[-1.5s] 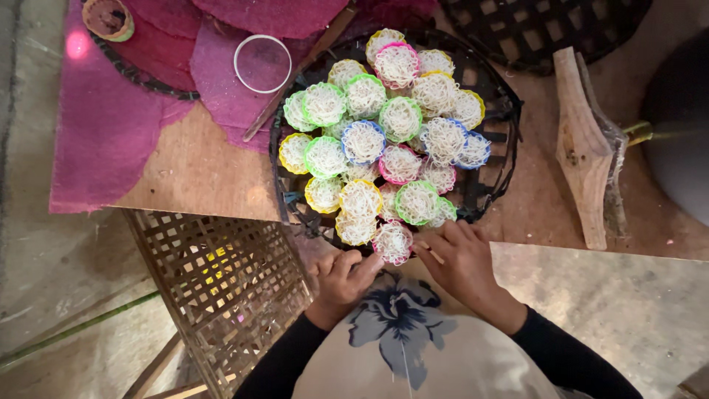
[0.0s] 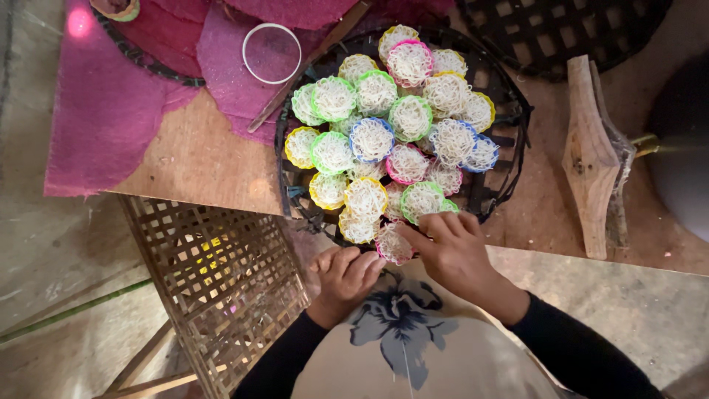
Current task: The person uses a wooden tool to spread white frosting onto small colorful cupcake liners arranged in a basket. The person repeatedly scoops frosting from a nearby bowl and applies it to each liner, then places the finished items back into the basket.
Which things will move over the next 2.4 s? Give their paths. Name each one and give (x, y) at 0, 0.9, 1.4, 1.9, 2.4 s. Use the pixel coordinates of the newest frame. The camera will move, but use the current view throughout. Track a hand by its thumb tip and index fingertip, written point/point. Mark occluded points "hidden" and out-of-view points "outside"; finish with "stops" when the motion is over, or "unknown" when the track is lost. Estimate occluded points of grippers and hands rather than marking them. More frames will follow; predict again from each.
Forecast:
left hand: (380, 259)/(377, 256) (370, 261)/(361, 253) (351, 260)/(342, 253) (341, 253)/(334, 248) (331, 259)/(324, 253)
right hand: (422, 245)/(399, 228) (471, 188)/(455, 172) (445, 172)/(439, 162) (472, 139)/(470, 142) (535, 161)/(550, 140)

